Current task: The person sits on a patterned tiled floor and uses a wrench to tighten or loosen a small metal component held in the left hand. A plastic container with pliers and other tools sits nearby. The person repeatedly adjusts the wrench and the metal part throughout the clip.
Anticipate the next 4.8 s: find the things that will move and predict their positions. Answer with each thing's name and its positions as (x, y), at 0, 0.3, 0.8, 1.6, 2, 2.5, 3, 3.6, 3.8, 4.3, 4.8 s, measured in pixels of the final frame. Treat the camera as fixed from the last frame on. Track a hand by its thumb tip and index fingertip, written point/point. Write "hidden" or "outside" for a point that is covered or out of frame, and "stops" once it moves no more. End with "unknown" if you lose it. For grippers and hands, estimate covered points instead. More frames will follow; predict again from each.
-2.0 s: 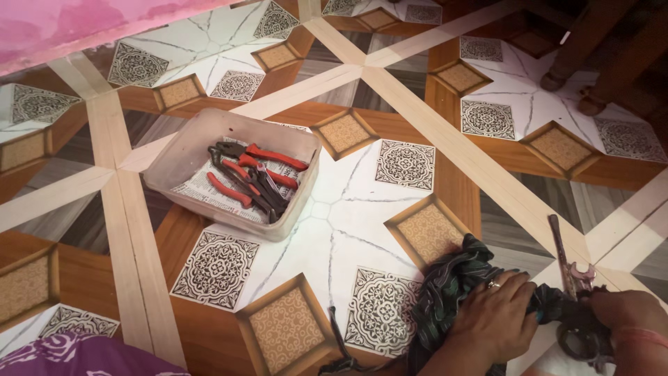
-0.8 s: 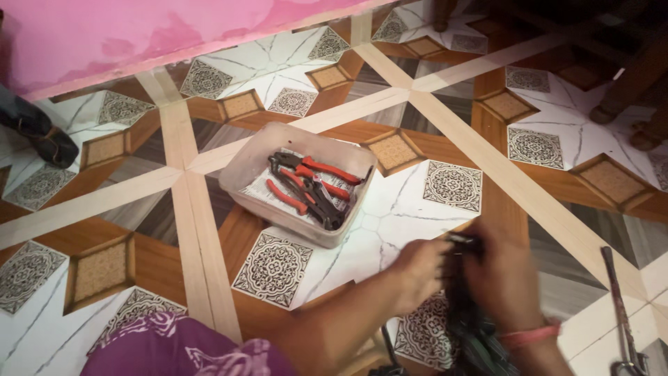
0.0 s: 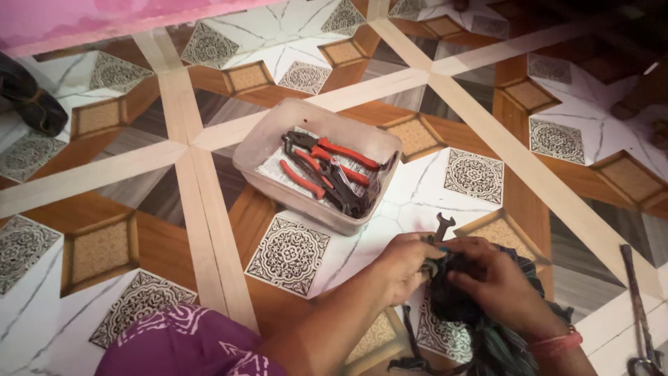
silver open-ended wrench: (438, 238) (451, 239) (469, 243) (440, 237) (450, 239) (444, 245) (436, 243) (434, 234) (435, 245) hidden hidden
dark striped cloth: (491, 313) (488, 305) (518, 292) (472, 283) (492, 276) (480, 296) (463, 292) (455, 285) (459, 279) (458, 291) (492, 284)
left hand: (441, 252)/(445, 244) (445, 271)/(455, 243) (452, 260)/(457, 240) (435, 246)/(439, 236) (432, 252)/(436, 240) (430, 236)/(440, 235) (430, 235)/(439, 237) (428, 230)/(437, 239) (428, 231)/(437, 236) (427, 230)/(434, 239) (405, 219)/(423, 232)
right hand: (450, 276)/(442, 248) (486, 253)/(487, 238) (578, 240)/(580, 228) (463, 240)/(460, 225) (500, 229)/(502, 221) (466, 233)/(475, 228) (443, 236)/(450, 224) (447, 243)/(443, 219) (472, 241)/(464, 220) (437, 245)/(439, 234) (419, 251)/(421, 227)

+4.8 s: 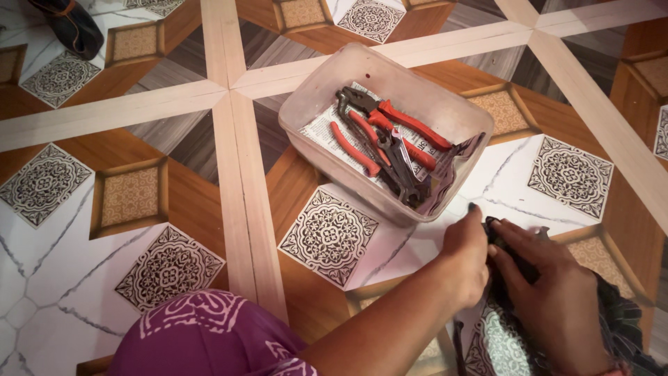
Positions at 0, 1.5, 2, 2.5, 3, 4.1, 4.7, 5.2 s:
dark striped cloth: (595, 313) (600, 335) (577, 320) (552, 305) (543, 305) (567, 307) (560, 300) (569, 302)
left hand: (473, 210)/(492, 227) (447, 282)/(454, 240) (446, 274)/(457, 238) (445, 272)/(455, 238) (445, 270)/(457, 240) stops
right hand: (496, 254)/(502, 225) (535, 251)/(540, 245) (515, 246)/(519, 238) (466, 253)/(481, 232) (512, 244)/(521, 239) (505, 250)/(506, 232) (475, 254)/(477, 239) (495, 249)/(500, 236)

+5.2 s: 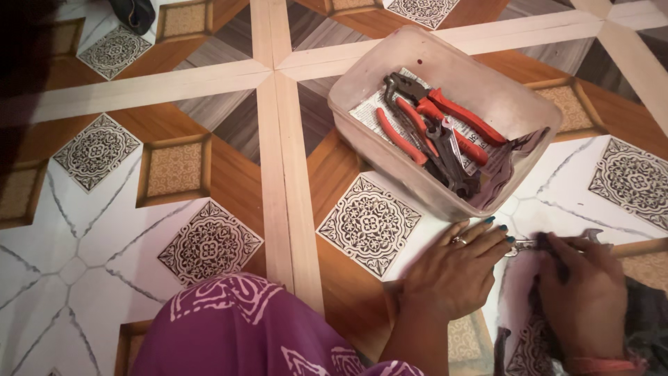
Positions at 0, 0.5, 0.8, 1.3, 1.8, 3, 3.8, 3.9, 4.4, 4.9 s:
dark striped cloth: (631, 319) (618, 314) (625, 315) (629, 316) (618, 318) (627, 313) (622, 313) (620, 312) (642, 318) (631, 316)
right hand: (546, 254)/(553, 241) (511, 261)/(520, 249) (520, 255)/(525, 246) (524, 252)/(525, 241) (585, 248)/(592, 245) (524, 254)/(532, 245) (514, 256)/(520, 246) (509, 257)/(516, 247) (544, 248)/(554, 248) (528, 252)/(530, 245)

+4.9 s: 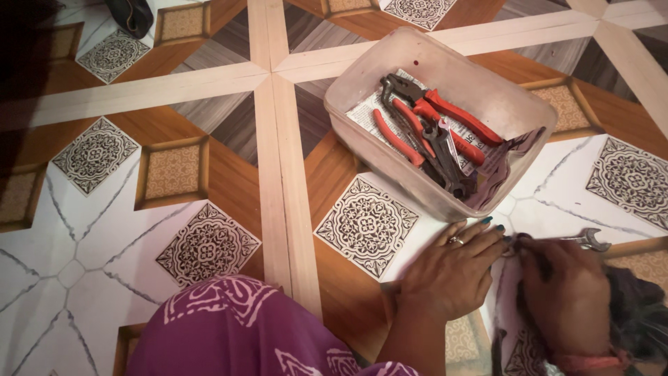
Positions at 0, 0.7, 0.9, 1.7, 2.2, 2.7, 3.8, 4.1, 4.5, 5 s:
silver open-ended wrench: (553, 241) (555, 242) (554, 247) (528, 244) (553, 248) (556, 251) (545, 252) (552, 249) (542, 251) (551, 249)
dark striped cloth: (628, 315) (627, 317) (622, 325) (603, 353) (627, 351) (625, 343) (647, 339) (623, 332) (639, 339) (625, 329)
left hand: (490, 273)/(503, 242) (491, 274)/(505, 241) (493, 276)/(502, 242) (474, 289)/(485, 243) (494, 293)/(499, 251) (495, 295)/(495, 250) (497, 294)/(506, 257) stops
right hand: (525, 252)/(528, 245) (526, 255)/(528, 240) (514, 265)/(518, 238) (492, 274)/(501, 256) (527, 268)/(541, 259) (517, 270)/(511, 245) (573, 259)/(572, 243) (523, 267)/(519, 249) (543, 258)/(543, 242) (522, 261)/(512, 242)

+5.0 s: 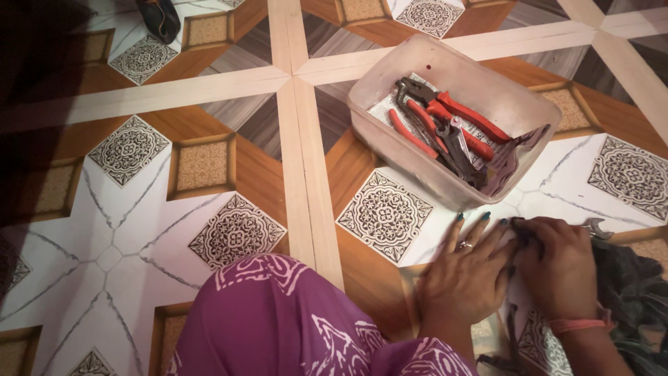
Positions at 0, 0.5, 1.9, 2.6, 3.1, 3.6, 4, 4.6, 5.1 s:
dark striped cloth: (626, 298) (633, 301) (642, 305) (636, 303) (655, 316) (664, 321) (654, 313) stops
right hand: (531, 242)/(522, 224) (543, 238)/(543, 221) (553, 238)/(555, 232) (541, 236)/(539, 232) (592, 239)/(592, 232) (603, 237)/(607, 238) (561, 235)/(570, 233) (554, 235)/(561, 227) (545, 234)/(558, 232)

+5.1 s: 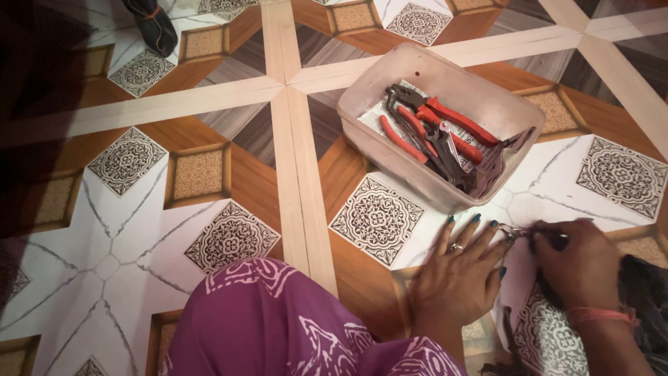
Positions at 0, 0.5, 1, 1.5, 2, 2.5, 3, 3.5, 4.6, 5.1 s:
dark striped cloth: (642, 308) (632, 303) (648, 315) (646, 308) (630, 307) (634, 316) (633, 320) (635, 320) (646, 323) outside
right hand: (537, 235)/(550, 231) (527, 232)/(525, 223) (573, 233)/(574, 227) (576, 236)/(577, 234) (519, 244)/(521, 231) (520, 251)/(528, 237) (514, 244)/(516, 234) (516, 242)/(516, 228) (518, 233)/(514, 224) (557, 229)/(554, 224)

